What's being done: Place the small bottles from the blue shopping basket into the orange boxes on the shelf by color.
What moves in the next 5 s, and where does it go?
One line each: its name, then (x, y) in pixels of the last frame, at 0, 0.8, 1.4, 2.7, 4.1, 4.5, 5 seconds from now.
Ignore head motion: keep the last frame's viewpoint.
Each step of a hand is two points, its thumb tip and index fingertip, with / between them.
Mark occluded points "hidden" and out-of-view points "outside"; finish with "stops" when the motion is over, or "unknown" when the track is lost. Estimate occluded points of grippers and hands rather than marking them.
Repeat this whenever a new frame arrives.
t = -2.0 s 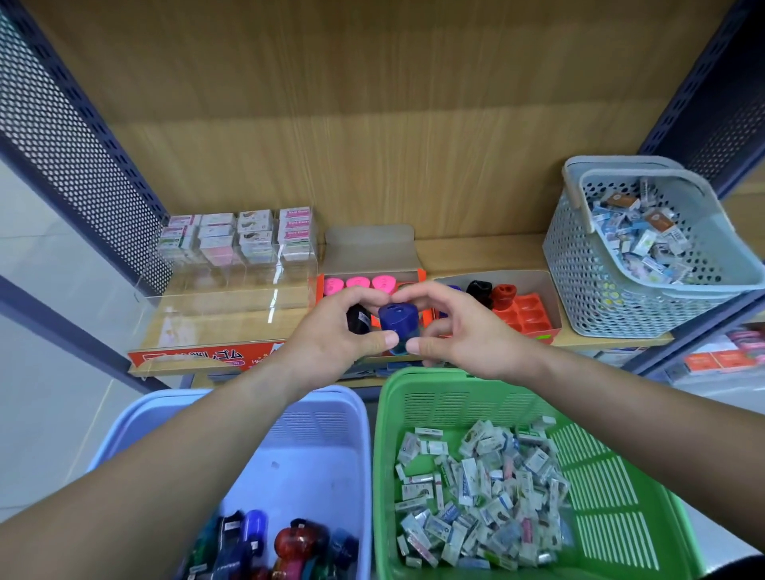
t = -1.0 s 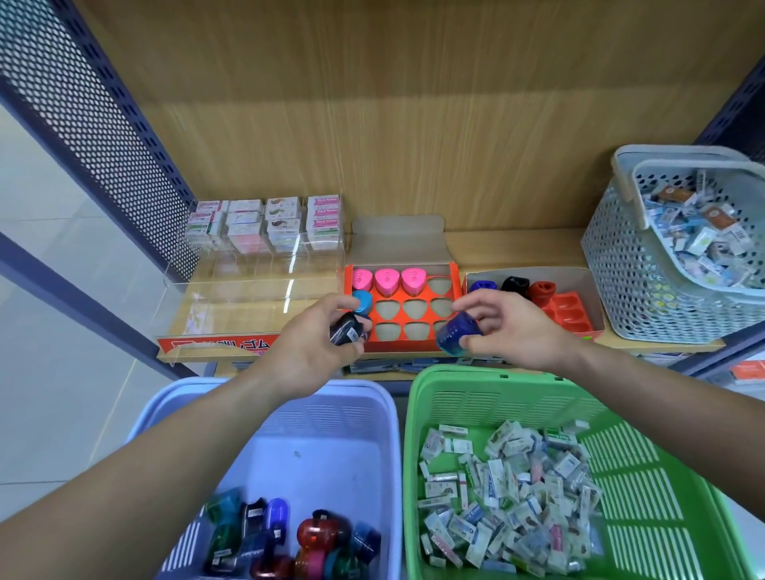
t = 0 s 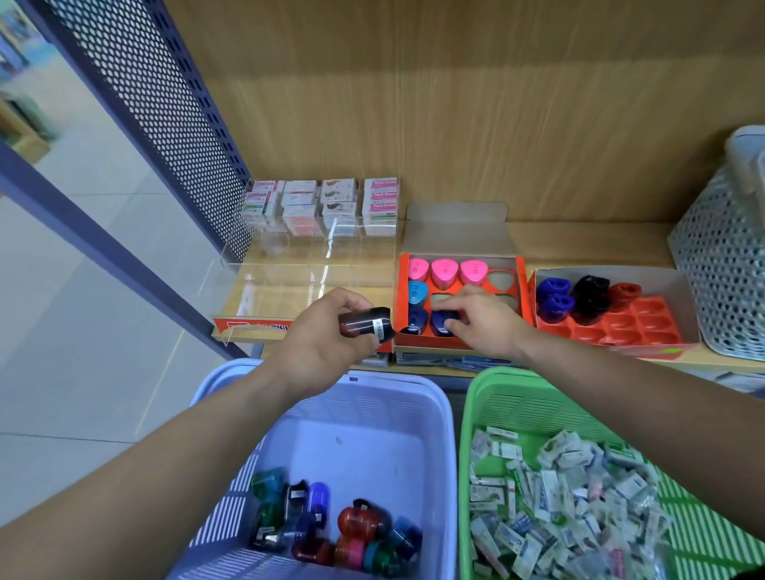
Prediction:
black-capped smoky bottle: (366, 324) (565, 336) (594, 322) stops
green bottle with light blue cap: (382, 558) hidden hidden (392, 558) (399, 514) outside (594, 450)
black-capped smoky bottle: (374, 514) hidden hidden hidden hidden (456, 537) (487, 428)
red small bottle: (357, 523) (357, 523) (357, 523) (380, 525) (373, 473) (439, 543) (448, 414)
left hand: (378, 338)/(371, 314) (544, 350)/(554, 325) (554, 363)/(552, 343) (383, 573)/(396, 509) (428, 552)/(402, 484) outside/(507, 531) (516, 483)/(507, 409)
right hand: (448, 321)/(428, 303) (588, 350)/(584, 314) (615, 333)/(597, 308) (431, 523)/(464, 464) (434, 493)/(426, 506) (505, 547)/(499, 536) (605, 447)/(601, 417)

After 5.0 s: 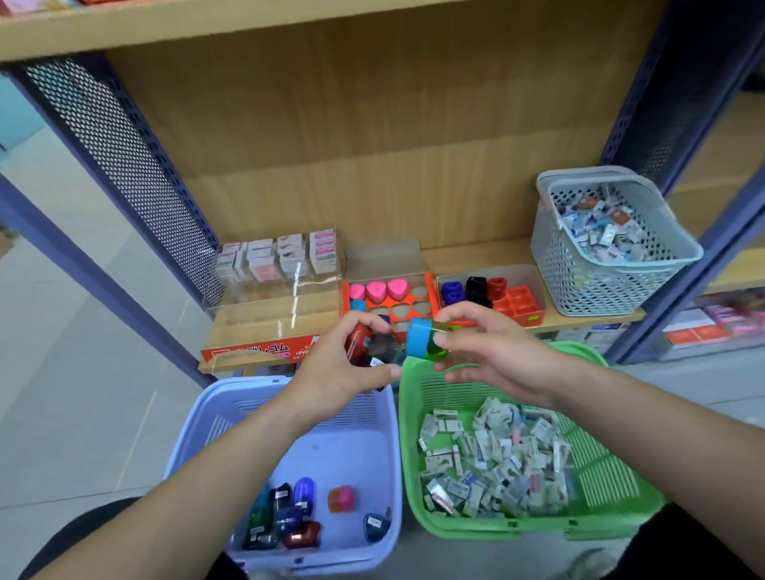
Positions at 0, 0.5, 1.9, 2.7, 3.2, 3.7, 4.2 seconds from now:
green bottle with light blue cap: (424, 340) (412, 329) (377, 307) stops
black-capped smoky bottle: (382, 350) (384, 329) (303, 334) (386, 324) (390, 321) (408, 314) (511, 313)
red small bottle: (357, 343) (366, 320) (278, 327) (334, 310) (351, 305) (372, 303) (410, 311)
left hand: (398, 373)/(388, 335) (400, 337)/(393, 319) (317, 342)/(302, 320) (373, 328)/(365, 299) (386, 324)/(378, 298) (397, 315)/(393, 296) (429, 323)/(425, 312)
right hand: (432, 339)/(433, 328) (416, 355)/(414, 313) (380, 310)/(376, 296) (396, 322)/(396, 315) (398, 310)/(405, 316) (403, 316)/(402, 308) (510, 311)/(512, 299)

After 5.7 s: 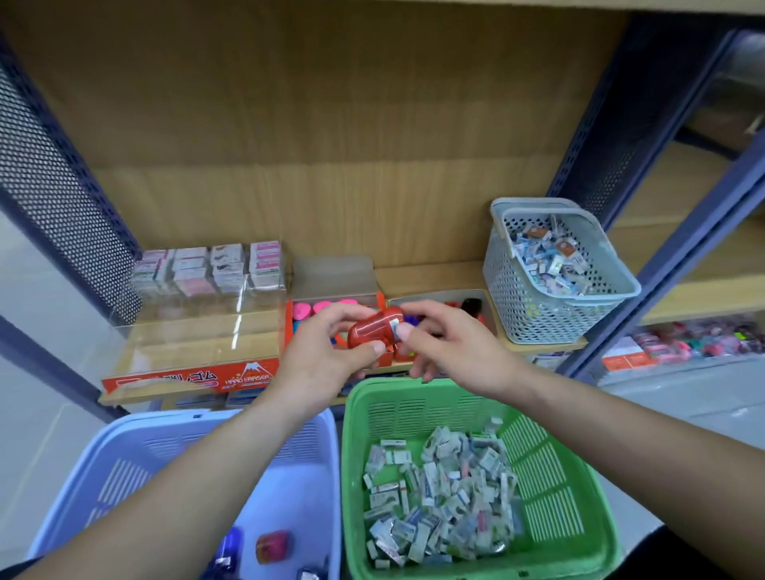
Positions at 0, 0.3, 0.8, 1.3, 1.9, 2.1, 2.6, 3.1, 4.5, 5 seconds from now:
red small bottle: (377, 329) (402, 344) (472, 323) (457, 317) stops
black-capped smoky bottle: (197, 553) (197, 553) (197, 553) (197, 553) (197, 553) (197, 553) (197, 557) (218, 559) (217, 463) (296, 449)
green bottle with light blue cap: hidden hidden hidden hidden outside outside outside outside (184, 502) (230, 470)
green bottle with light blue cap: hidden hidden hidden hidden (157, 559) (157, 559) (175, 563) (191, 566) hidden (198, 475)
left hand: (381, 347)/(376, 319) (399, 357)/(400, 340) (395, 364)/(393, 348) (387, 374)/(384, 360) outside/(147, 555) outside/(154, 550) outside/(198, 534) outside/(200, 548) (197, 524)/(187, 500) (250, 494)/(253, 443)
right hand: (396, 328)/(392, 317) (413, 336)/(412, 327) (479, 324)/(472, 309) (458, 322)/(450, 305) (235, 521)/(237, 483) (221, 550)/(227, 502) outside/(211, 537) outside/(220, 544) (214, 457)/(216, 454) (309, 455)/(294, 426)

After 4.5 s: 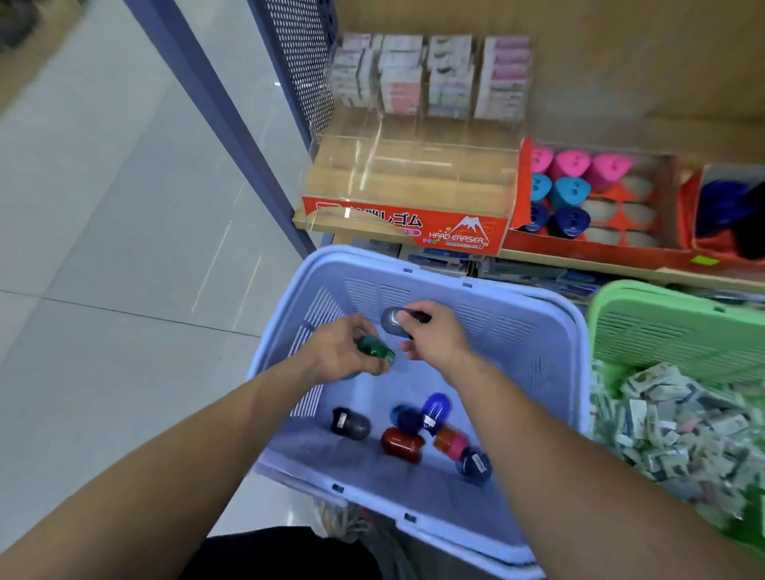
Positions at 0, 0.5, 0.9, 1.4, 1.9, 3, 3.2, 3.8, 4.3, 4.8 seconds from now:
black-capped smoky bottle: (404, 321) (698, 390) outside outside outside outside stops
green bottle with light blue cap: (374, 349) (559, 364) outside (710, 282) (714, 240) outside outside (668, 221) (603, 204) (607, 196)
green bottle with light blue cap: hidden (506, 367) (735, 375) (689, 282) (695, 234) outside outside (551, 233) (534, 209) (583, 203)
left hand: (389, 375)/(372, 346) (603, 429)/(608, 349) outside outside outside outside outside (552, 265)/(598, 216) (565, 240)/(560, 189) (586, 228)/(602, 171)
right hand: (403, 314)/(402, 310) (698, 398)/(693, 345) outside outside outside outside outside (685, 239)/(706, 198) (617, 212)/(618, 182) (634, 203)/(625, 179)

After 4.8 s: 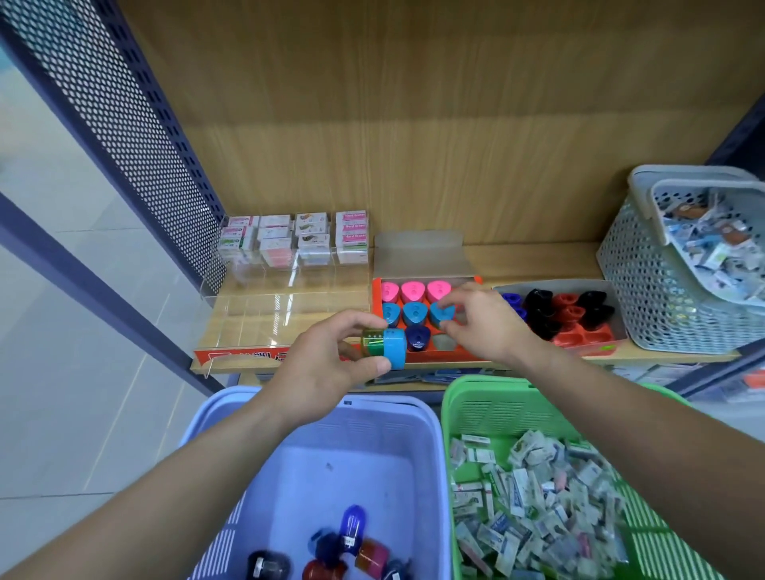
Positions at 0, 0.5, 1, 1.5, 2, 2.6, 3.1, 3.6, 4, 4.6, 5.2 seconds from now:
green bottle with light blue cap: (385, 347) (456, 337) (483, 322) (465, 303) (473, 313) stops
navy-capped small bottle: (325, 547) (325, 547) (325, 547) (325, 547) (325, 547) (325, 547) (325, 547) (320, 561) (321, 553) (344, 491) (367, 410)
bright blue translucent bottle: (351, 529) (351, 529) (351, 529) (351, 529) (351, 529) (351, 529) hidden hidden hidden (339, 528) (368, 457)
red small bottle: (323, 572) (323, 572) (323, 572) (323, 572) (323, 572) (323, 572) (323, 572) (323, 572) outside (328, 561) (314, 476)
black-capped smoky bottle: (268, 566) (268, 566) (268, 566) (268, 566) (268, 566) (268, 566) (275, 569) (282, 574) (298, 572) (310, 547) (277, 457)
left hand: (388, 365)/(387, 328) (451, 360)/(457, 321) (425, 364)/(417, 323) (419, 369)/(406, 329) (413, 369)/(398, 331) (313, 505)/(315, 481) (271, 579)/(277, 518) outside/(282, 571) outside/(302, 570) (324, 568)/(314, 555) (309, 496)/(302, 477)
right hand: (445, 324)/(438, 306) (454, 366)/(450, 312) (487, 343)/(492, 309) (472, 315)/(465, 288) (473, 324)/(473, 297) (382, 441)/(378, 422) (306, 574)/(316, 514) outside/(316, 554) outside/(316, 554) (329, 515)/(334, 488) (346, 418)/(348, 404)

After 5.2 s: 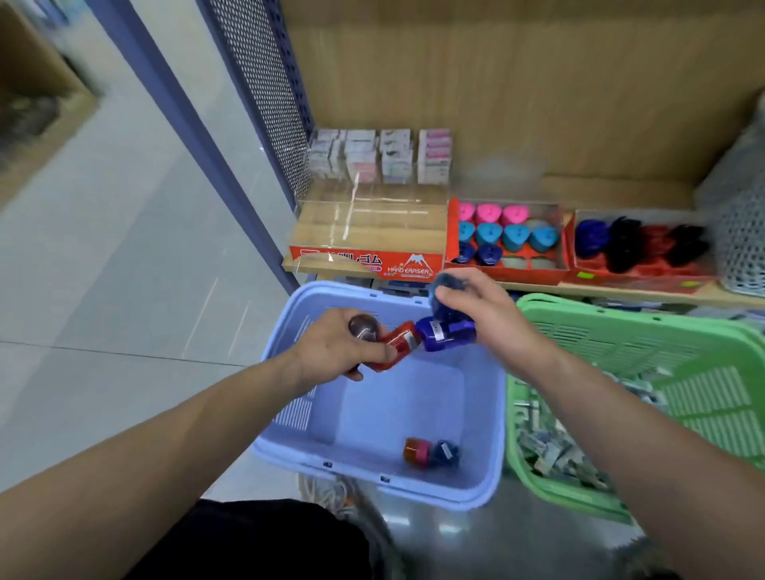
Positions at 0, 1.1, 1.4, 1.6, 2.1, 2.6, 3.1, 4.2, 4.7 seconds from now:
navy-capped small bottle: (448, 294) (546, 274) (539, 268) (550, 265) (540, 277) (536, 277) (512, 278) (520, 257) hidden
bright blue translucent bottle: (446, 331) (532, 309) (520, 299) (512, 296) (501, 297) (498, 299) (487, 302) (458, 276) (504, 270)
red small bottle: (396, 344) (485, 280) (479, 267) (475, 262) (466, 263) (464, 267) (458, 271) (431, 250) (474, 239)
black-capped smoky bottle: (363, 329) (464, 276) (460, 267) (454, 264) (444, 264) (444, 267) (441, 269) (415, 250) (454, 236)
left hand: (395, 353)/(388, 341) (517, 298)/(512, 256) (509, 288)/(501, 244) (502, 283)/(494, 241) (490, 284)/(483, 241) (488, 289)/(481, 245) (482, 294)/(477, 248) (453, 268)/(446, 231) (497, 261)/(492, 218)
right hand: (433, 293)/(434, 284) (552, 268)/(535, 264) (535, 276)/(537, 255) (536, 280)/(549, 245) (530, 297)/(544, 260) (533, 289)/(534, 254) (515, 285)/(510, 267) (514, 261)/(514, 245) (511, 262)/(495, 243)

